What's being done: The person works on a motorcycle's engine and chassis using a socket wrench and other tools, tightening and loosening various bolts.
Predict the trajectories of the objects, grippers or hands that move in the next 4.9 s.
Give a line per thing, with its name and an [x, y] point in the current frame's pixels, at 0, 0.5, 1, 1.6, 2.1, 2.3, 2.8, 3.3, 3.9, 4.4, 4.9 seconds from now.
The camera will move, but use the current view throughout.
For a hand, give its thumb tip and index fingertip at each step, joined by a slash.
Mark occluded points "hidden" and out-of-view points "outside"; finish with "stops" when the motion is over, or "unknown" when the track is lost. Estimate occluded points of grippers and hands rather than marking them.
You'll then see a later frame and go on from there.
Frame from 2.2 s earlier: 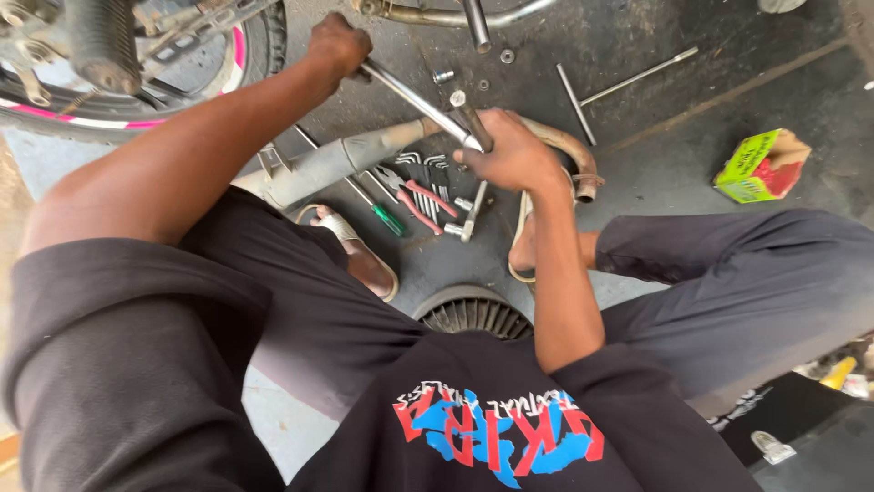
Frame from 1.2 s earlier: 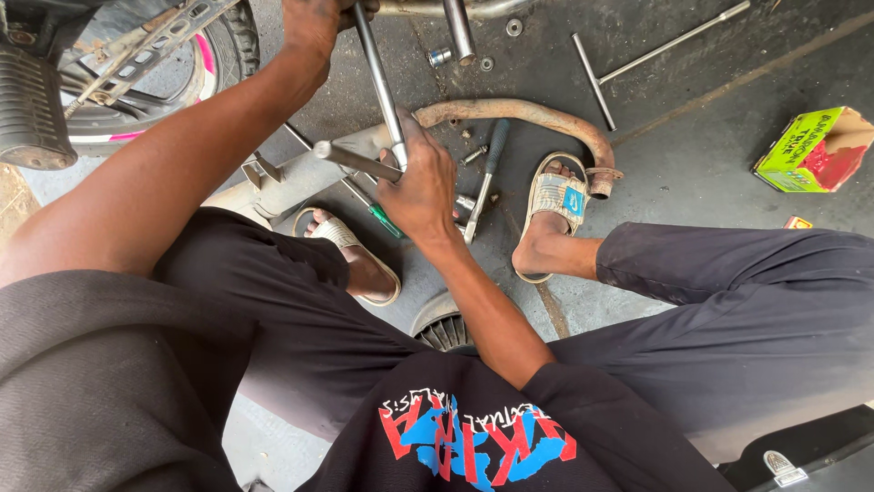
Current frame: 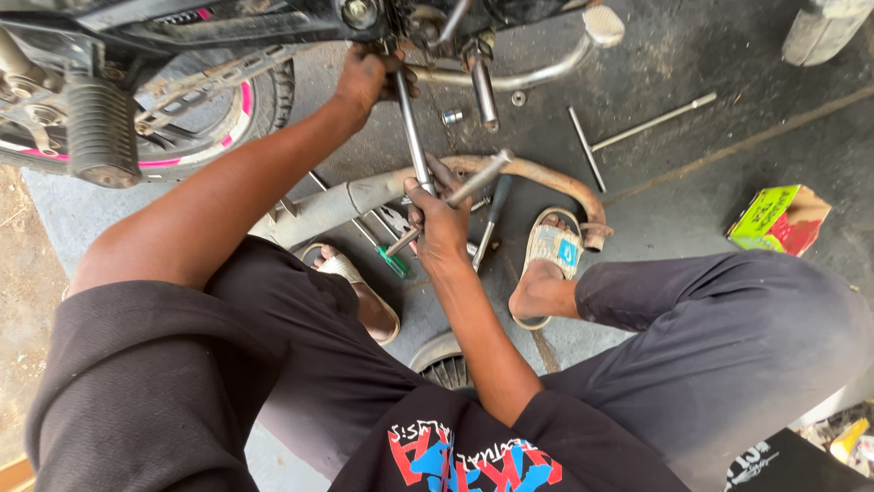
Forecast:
large chrome sliding T-handle socket wrench: [419, 161] [429, 162] [434, 172] [442, 179] [441, 189] [427, 191] [421, 177] stops
left hand: [398, 56]/[392, 51] [402, 59]/[390, 55] [410, 59]/[401, 55] [410, 59]/[404, 59] [394, 69]/[398, 61] [394, 69]/[396, 60] [400, 58]/[407, 69] [405, 57]/[410, 73] [405, 59]/[403, 73] stops
right hand: [405, 186]/[420, 155] [453, 167]/[425, 164] [449, 165]/[426, 165] [477, 176]/[448, 183] [487, 205]/[501, 177] [413, 251]/[438, 173] [391, 205]/[415, 160] [386, 205]/[406, 160] [382, 210]/[406, 156] [383, 211]/[408, 154] [392, 212]/[413, 151]

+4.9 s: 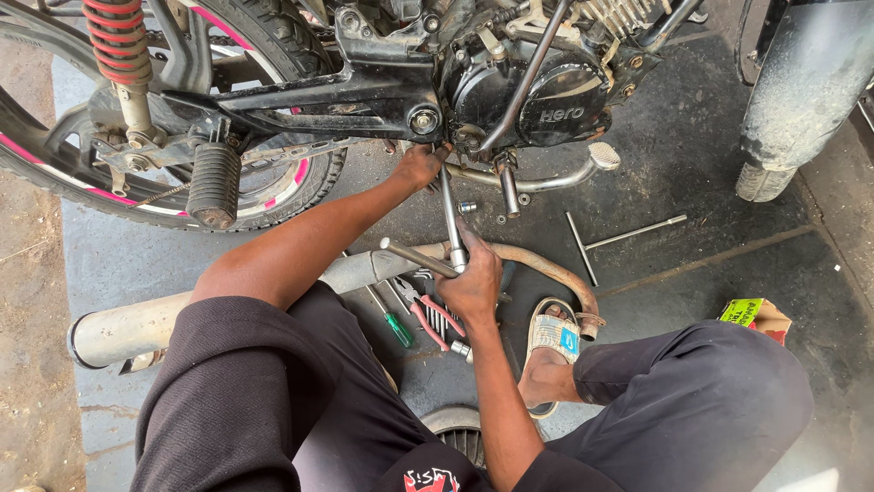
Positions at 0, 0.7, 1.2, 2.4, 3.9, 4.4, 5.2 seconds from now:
large chrome sliding T-handle socket wrench: [455, 241] [470, 246] [472, 245] [482, 253] [484, 243] [480, 248] [478, 251]
left hand: [451, 143]/[440, 154] [437, 205]/[446, 168] [467, 226]/[466, 220] [468, 227]/[473, 218] [470, 230]/[470, 222] [467, 228]/[475, 223] [467, 233]/[465, 229]
right hand: [437, 262]/[460, 215] [495, 242]/[469, 238] [540, 259]/[597, 252] [471, 278]/[494, 240] [533, 259]/[531, 259] [464, 273]/[500, 232] [476, 293]/[495, 241]

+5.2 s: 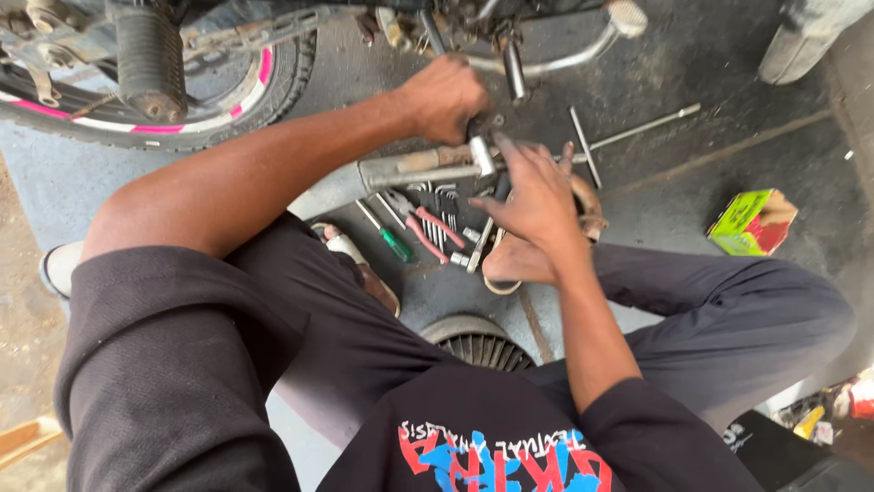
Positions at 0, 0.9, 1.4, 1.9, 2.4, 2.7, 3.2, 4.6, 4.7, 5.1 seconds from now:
right hand: [478, 194]/[498, 130] [496, 184]/[510, 134] [465, 157]/[458, 149] [493, 185]/[507, 135] [477, 147]/[466, 156] [538, 170]/[583, 152] [439, 227]/[444, 210] [514, 198]/[524, 185] [464, 222]/[472, 211] [537, 184]/[558, 121]

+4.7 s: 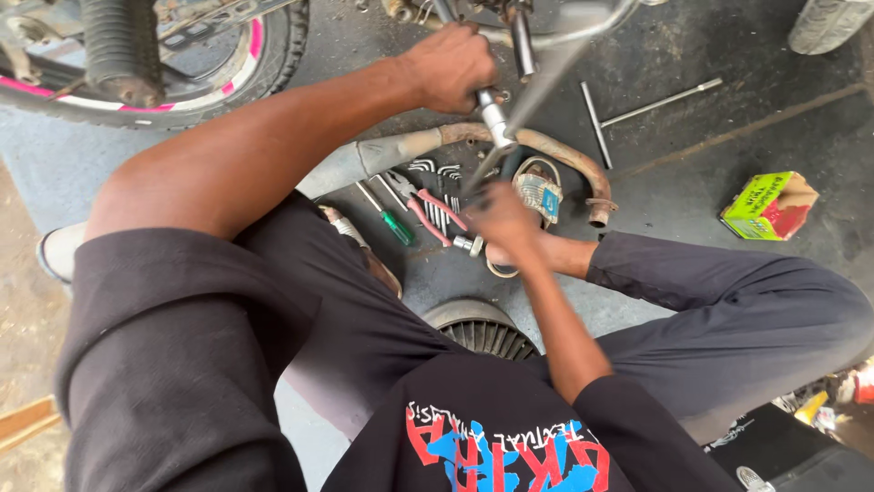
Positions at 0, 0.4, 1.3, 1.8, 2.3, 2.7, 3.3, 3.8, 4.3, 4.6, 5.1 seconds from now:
large chrome sliding T-handle socket wrench: [492, 115] [494, 116] [484, 131] [484, 129] [489, 134] [486, 138] [488, 135] [483, 120] [487, 130] [482, 115] [483, 111]
left hand: [487, 103]/[464, 90] [480, 97]/[465, 88] [474, 103]/[456, 91] [456, 97]/[457, 85] [452, 87]/[451, 93] [458, 102]/[456, 97] [461, 102]/[463, 101] [462, 106]/[462, 99] [460, 99]/[462, 90] [458, 100]/[465, 73] [495, 201]/[499, 171]
right hand: [470, 208]/[479, 197] [548, 169]/[573, 102] [513, 169]/[544, 122] [459, 132]/[470, 109] [567, 142]/[609, 93] [477, 166]/[492, 113] [538, 123]/[542, 126] [512, 174]/[493, 110] [461, 159]/[487, 103] [467, 142]/[487, 109] [458, 142]/[476, 84]

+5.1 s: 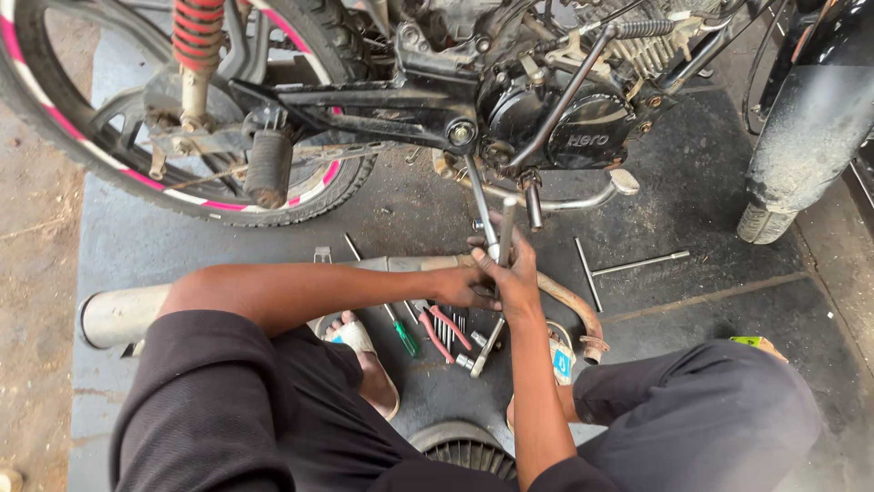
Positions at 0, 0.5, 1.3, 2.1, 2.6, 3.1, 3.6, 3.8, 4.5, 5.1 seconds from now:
left hand: [491, 310]/[496, 286] [510, 309]/[501, 315] [470, 272]/[454, 294] [497, 283]/[485, 262] [511, 274]/[497, 279] [470, 267]/[467, 296] [422, 270]/[438, 291] [388, 279]/[418, 288] [364, 272]/[390, 291] [357, 265]/[387, 287]
right hand: [473, 255]/[490, 218] [504, 183]/[488, 160] [579, 187]/[555, 176] [533, 272]/[543, 247] [554, 240]/[552, 222] [554, 236]/[561, 220] [550, 243]/[554, 225] [552, 242]/[559, 230] [558, 218]/[580, 232] [538, 282]/[541, 267]

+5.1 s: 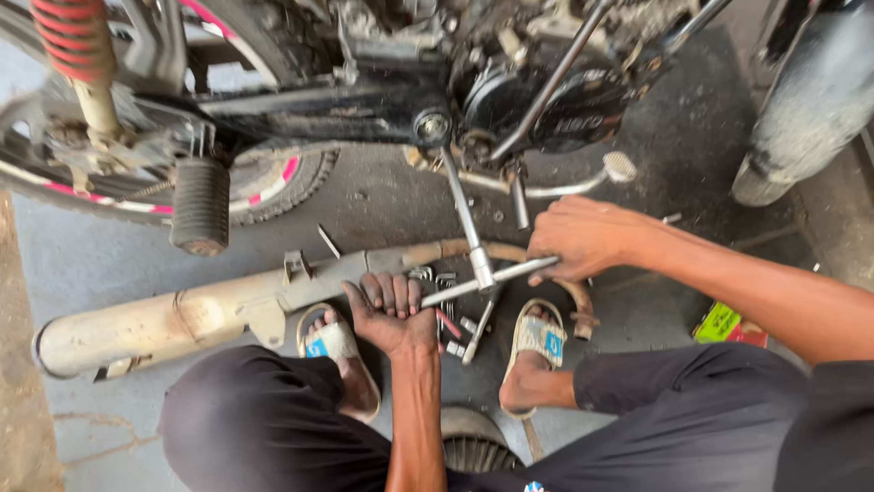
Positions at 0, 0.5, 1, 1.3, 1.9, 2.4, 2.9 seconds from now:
left hand: [339, 282]/[375, 304] [343, 259]/[379, 292] [390, 265]/[399, 263] [428, 296]/[429, 233] [427, 262]/[453, 279] [443, 258]/[458, 280] [456, 245]/[455, 279]
right hand: [543, 285]/[545, 266] [533, 291]/[537, 278] [525, 290]/[527, 279] [523, 292]/[532, 279] [531, 291]/[530, 274] [524, 297]/[527, 283] [499, 303]/[485, 296]

